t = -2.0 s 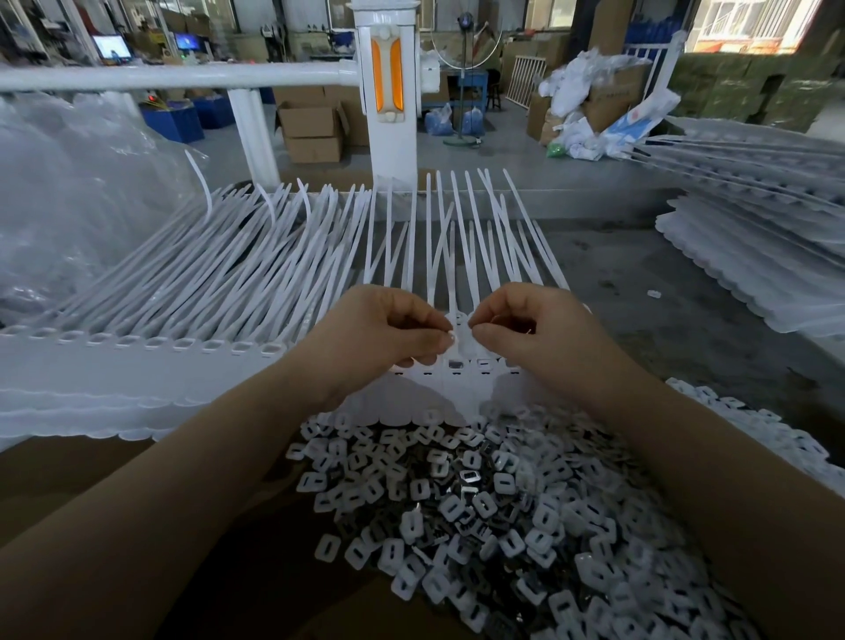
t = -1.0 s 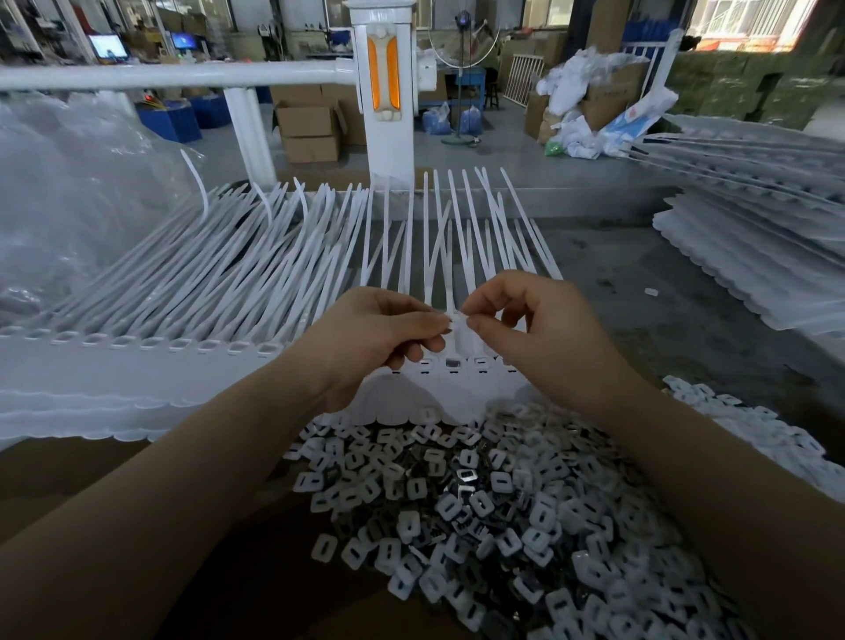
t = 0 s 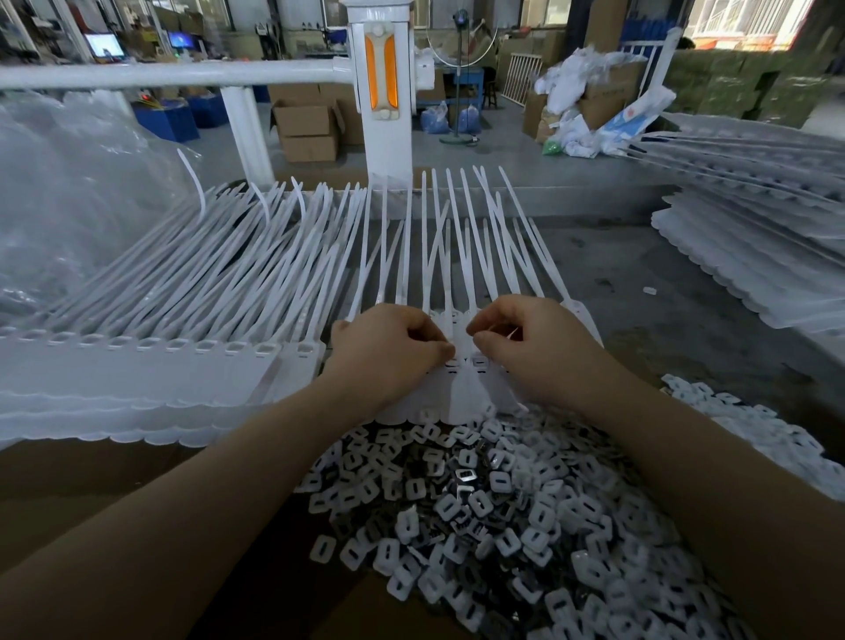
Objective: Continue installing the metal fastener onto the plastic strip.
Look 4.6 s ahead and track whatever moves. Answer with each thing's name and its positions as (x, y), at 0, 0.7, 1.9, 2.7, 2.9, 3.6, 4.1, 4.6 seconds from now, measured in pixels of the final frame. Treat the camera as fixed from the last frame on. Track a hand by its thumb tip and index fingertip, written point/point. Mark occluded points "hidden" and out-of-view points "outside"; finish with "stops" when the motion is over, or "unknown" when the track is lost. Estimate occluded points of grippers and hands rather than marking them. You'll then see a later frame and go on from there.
small metal fastener: hidden hidden hidden hidden (466, 462) (455, 341) (458, 344) (463, 339)
left hand: (455, 339)/(447, 348) (455, 347)/(459, 352) (450, 366)/(489, 357) (463, 486)/(470, 462) (467, 462)/(472, 454) (446, 353)/(453, 342) (456, 359)/(458, 343) (457, 357)/(457, 335)
right hand: (471, 329)/(464, 327) (484, 323)/(472, 322) (501, 304)/(488, 301) (506, 305)/(489, 302) (507, 303)/(491, 300) (451, 345)/(456, 348) (459, 339)/(457, 346) (464, 333)/(464, 338)

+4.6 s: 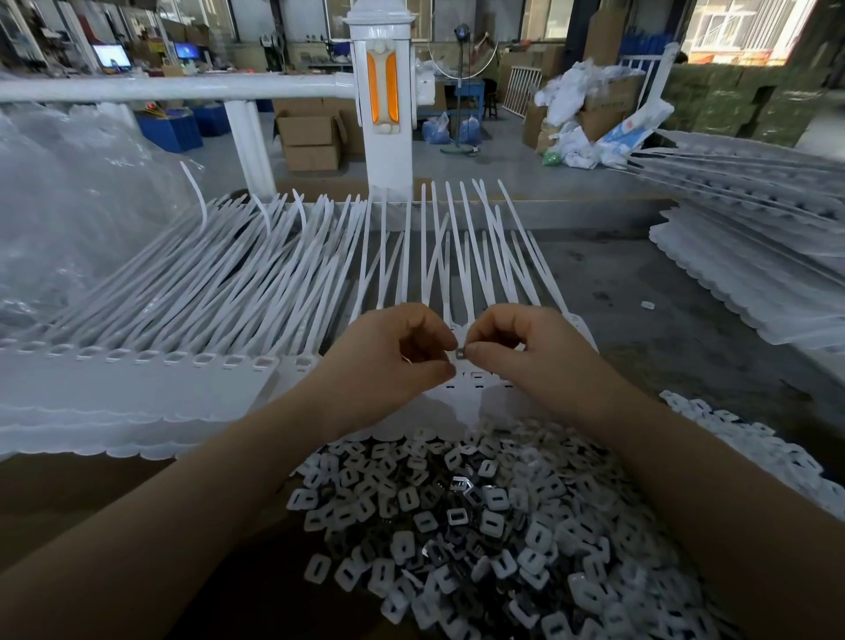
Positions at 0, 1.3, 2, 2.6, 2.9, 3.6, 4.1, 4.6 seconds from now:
small metal fastener: (461, 354) (489, 372) stops
small metal fastener: hidden hidden hidden (465, 382) (448, 351) (457, 348) (459, 347) (466, 378)
left hand: (455, 370)/(455, 348) (466, 402)/(450, 357) (465, 398)/(459, 350) (465, 389)/(466, 384) (445, 356)/(446, 341) (449, 355)/(450, 346) (454, 362)/(454, 349) (458, 377)/(467, 371)
right hand: (462, 346)/(462, 352) (486, 356)/(496, 366) (501, 350)/(496, 357) (484, 332)/(479, 336) (458, 359)/(457, 347) (455, 339)/(457, 348) (460, 336)/(465, 343) (489, 347)/(499, 360)

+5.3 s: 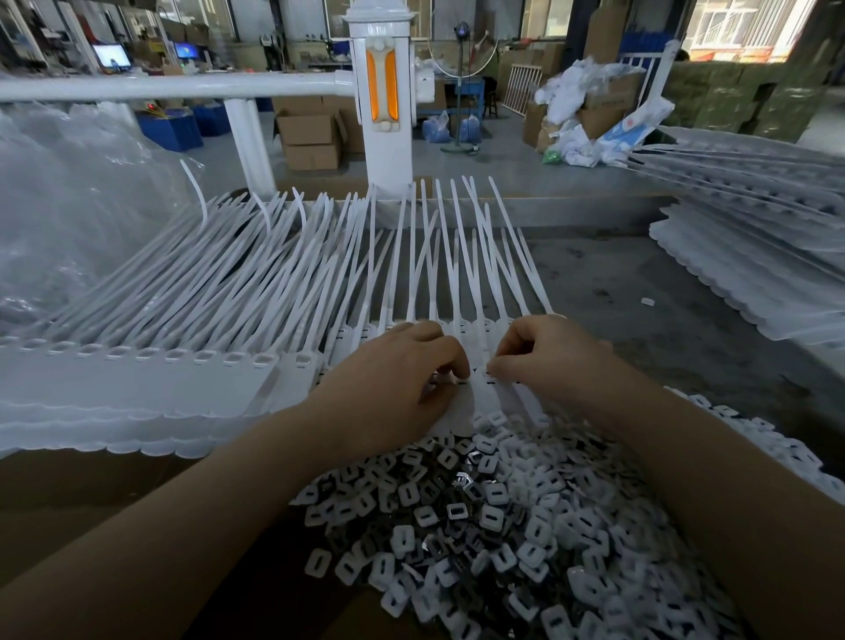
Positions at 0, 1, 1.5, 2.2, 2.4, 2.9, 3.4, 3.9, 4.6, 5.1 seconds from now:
small metal fastener: hidden hidden hidden (469, 436) (473, 441) (463, 364) (458, 346) (460, 344) (500, 355) (514, 369)
left hand: (454, 381)/(471, 368) (456, 387)/(496, 368) (468, 500)/(480, 465) (469, 433)/(466, 426) (473, 435)/(479, 428) (463, 375)/(462, 362) (447, 351)/(452, 341) (452, 351)/(455, 341) (467, 390)/(463, 363) (465, 391)/(464, 362)
right hand: (486, 359)/(494, 365) (497, 339)/(491, 353) (494, 337)/(494, 350) (496, 335)/(496, 348) (493, 331)/(494, 342) (475, 326)/(477, 332) (464, 340)/(460, 346) (460, 337)/(459, 346) (499, 342)/(507, 355) (512, 360)/(523, 368)

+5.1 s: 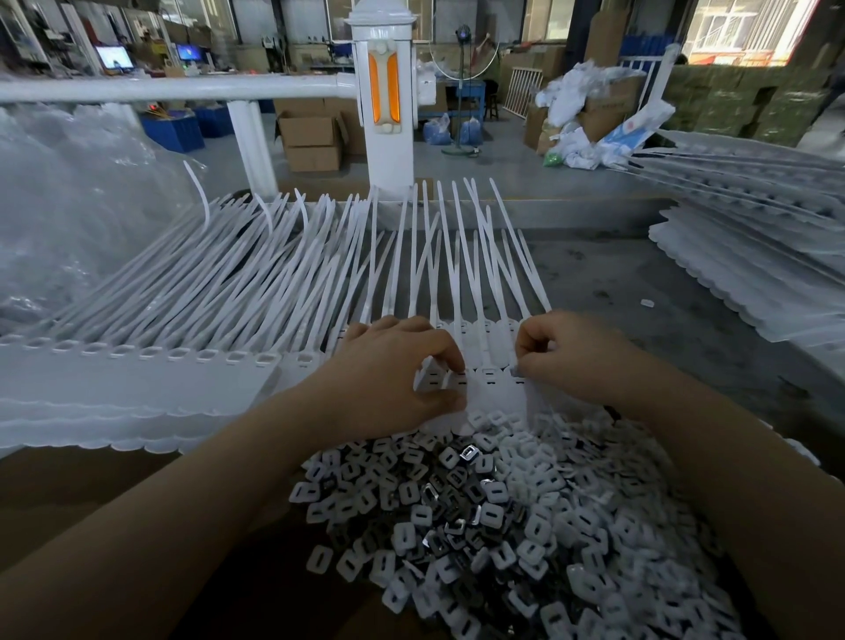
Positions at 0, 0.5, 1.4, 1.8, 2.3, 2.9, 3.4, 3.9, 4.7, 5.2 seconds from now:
white plastic seal tie strip: (434, 356) (434, 357) (434, 356) (434, 356) (434, 356) (434, 356) (434, 356) (434, 359) (436, 360) (457, 353)
small metal fastener: hidden hidden hidden (471, 477) (469, 433) (467, 387) (462, 371) (499, 336) (507, 342) (527, 329)
left hand: (468, 391)/(466, 362) (467, 393)/(467, 363) (464, 491)/(477, 471) (477, 467)/(480, 468) (467, 445)/(471, 429) (459, 397)/(474, 383) (456, 375)/(462, 351) (453, 408)/(450, 362) (474, 406)/(461, 345) (427, 359)/(469, 347)
right hand: (514, 361)/(526, 369) (518, 366)/(507, 367) (518, 338)/(503, 341) (514, 336)/(503, 338) (508, 336)/(497, 337) (485, 355)/(479, 351) (465, 375)/(460, 362) (495, 326)/(503, 336) (507, 332)/(511, 342) (530, 320)/(531, 329)

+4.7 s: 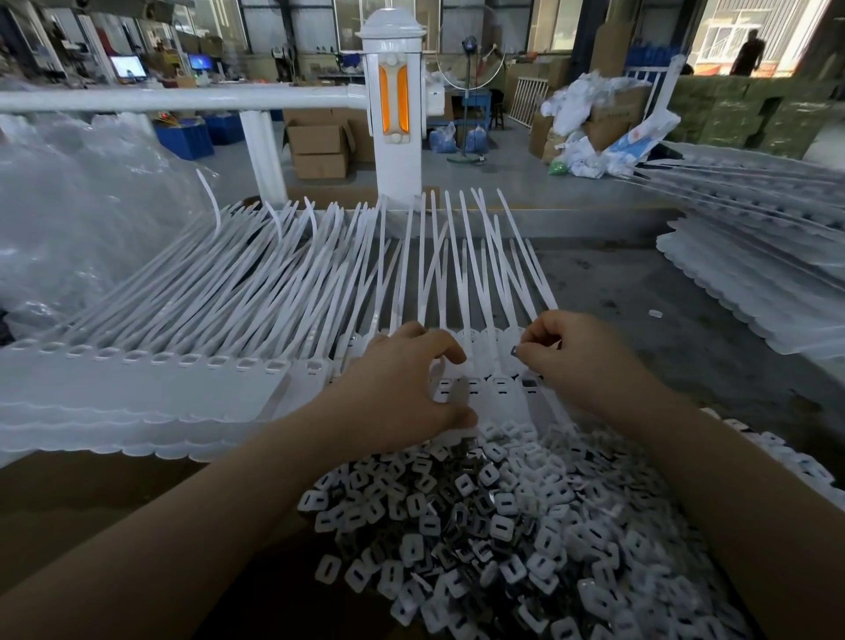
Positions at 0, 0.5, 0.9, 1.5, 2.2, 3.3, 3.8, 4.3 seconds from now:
white plastic seal tie strip: (444, 368) (465, 362) (457, 358) (447, 364) (446, 365) (450, 363) (464, 354) (464, 351)
small metal fastener: (515, 351) (535, 338) (528, 337) (516, 342) (515, 343) (518, 338) hidden hidden
pile of white plastic and metal fasteners: (518, 533) (518, 533) (518, 533) (518, 533) (527, 537) (536, 540) stops
left hand: (482, 415)/(469, 354) (435, 367)/(477, 356) (431, 355)/(464, 350) (429, 448)/(460, 362) (541, 488)/(574, 429) (426, 434)/(491, 351) (453, 428)/(511, 354) (473, 401)/(509, 362)
right hand: (515, 341)/(519, 352) (538, 329)/(539, 338) (530, 328)/(531, 340) (515, 331)/(518, 340) (512, 333)/(520, 343) (519, 327)/(521, 337) (544, 320)/(542, 335) (553, 319)/(555, 340)

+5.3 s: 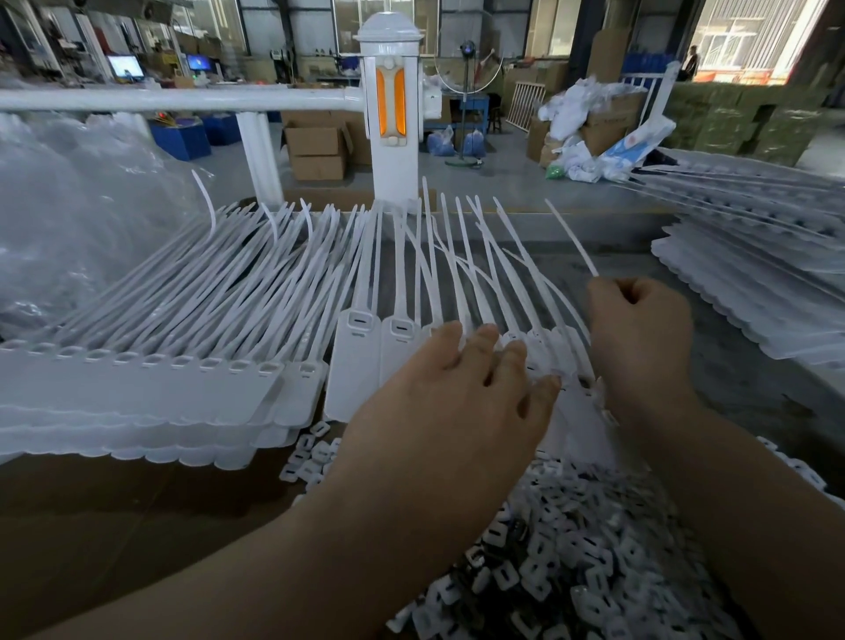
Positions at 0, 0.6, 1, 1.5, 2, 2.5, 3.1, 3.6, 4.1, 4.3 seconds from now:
white plastic seal tie strip: (469, 346) (461, 329) (455, 310) (431, 356) (403, 365) (396, 369) stops
small metal fastener: hidden hidden hidden hidden (491, 332) (492, 367) (485, 381) (483, 387) (488, 384) hidden
left hand: (516, 428)/(578, 342) (483, 495)/(506, 399) (524, 420)/(506, 386) (453, 406)/(518, 343) (371, 420)/(455, 351) (366, 432)/(433, 357) (454, 395)/(473, 368) (458, 396)/(473, 369) (470, 399)/(493, 384) (508, 464)/(540, 439)
right hand: (597, 282)/(591, 302) (611, 255)/(622, 286) (611, 236)/(616, 274) (541, 289)/(541, 308) (492, 321)/(492, 334) (487, 358)/(494, 366) (482, 372)/(487, 377) (474, 382)/(487, 384) (491, 367)/(485, 368) (493, 365)/(487, 364)

